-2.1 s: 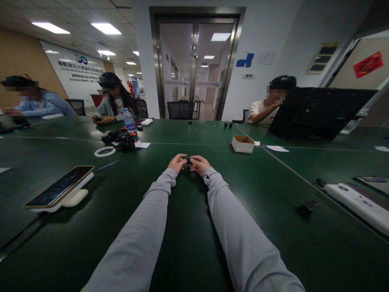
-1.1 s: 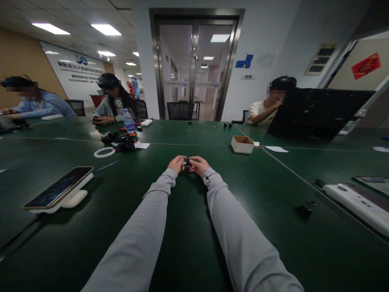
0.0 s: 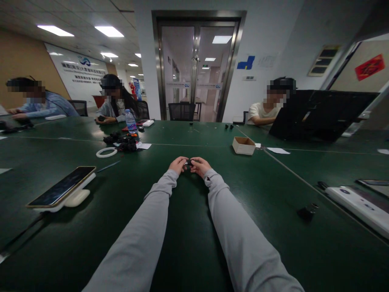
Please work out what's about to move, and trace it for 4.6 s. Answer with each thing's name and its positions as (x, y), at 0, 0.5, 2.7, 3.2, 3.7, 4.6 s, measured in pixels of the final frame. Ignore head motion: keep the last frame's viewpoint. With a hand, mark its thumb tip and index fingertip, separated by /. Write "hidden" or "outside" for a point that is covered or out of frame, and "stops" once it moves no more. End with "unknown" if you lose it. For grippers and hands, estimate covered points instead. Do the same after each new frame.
black binder clip: (189, 163) (189, 163) hidden hidden (48, 228) (48, 228)
black binder clip: (308, 213) (308, 213) (271, 196) (217, 169) (189, 163) (188, 159)
right hand: (190, 161)/(191, 160) (190, 161)/(191, 160) (267, 199)/(267, 193) (214, 174)/(213, 170) (185, 166)/(187, 163) (189, 159)/(190, 156)

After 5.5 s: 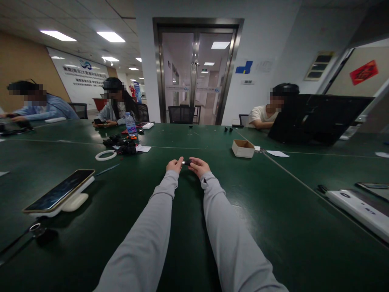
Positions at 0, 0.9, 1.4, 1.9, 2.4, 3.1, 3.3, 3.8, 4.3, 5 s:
left hand: (182, 158)/(182, 166) (188, 164)/(185, 161) (185, 161)/(185, 159) (185, 160)/(185, 160) (185, 162)/(186, 160) (186, 164)/(186, 158) (185, 160)/(187, 161) (185, 162)/(187, 160) (186, 163)/(188, 161) (185, 161)/(185, 161)

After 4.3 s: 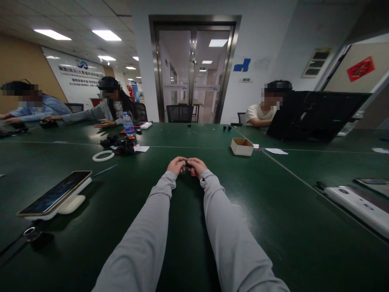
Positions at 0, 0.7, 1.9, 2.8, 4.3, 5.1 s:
black binder clip: (39, 238) (39, 238) (39, 238) (39, 238) (128, 194) (180, 160)
black binder clip: (187, 165) (187, 163) (187, 164) (187, 170) (320, 219) (319, 220)
left hand: (185, 161)/(187, 160) (184, 160)/(184, 159) (183, 163)/(186, 160) (189, 180)/(190, 170) (132, 191)/(134, 189) (179, 157)/(177, 157)
right hand: (187, 161)/(188, 160) (188, 162)/(189, 160) (188, 163)/(189, 160) (185, 173)/(190, 166) (321, 218)/(315, 206) (320, 219)/(316, 210)

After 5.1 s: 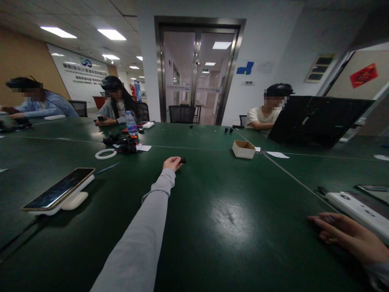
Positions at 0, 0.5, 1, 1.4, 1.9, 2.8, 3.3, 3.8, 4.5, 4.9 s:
black binder clip: (182, 161) (184, 158) (192, 164) stops
left hand: (180, 157)/(179, 158) (182, 156)/(181, 157) (192, 160)/(189, 161) (188, 157)/(185, 160) (185, 158)/(183, 163) (188, 161)/(187, 163) (187, 160)/(185, 169) (189, 163)/(186, 165) (185, 159)/(184, 170) (186, 159)/(184, 168)
right hand: (320, 224)/(316, 215) (323, 222)/(317, 215) (310, 170)/(328, 147) (189, 157)/(189, 159) (194, 162)/(193, 160) stops

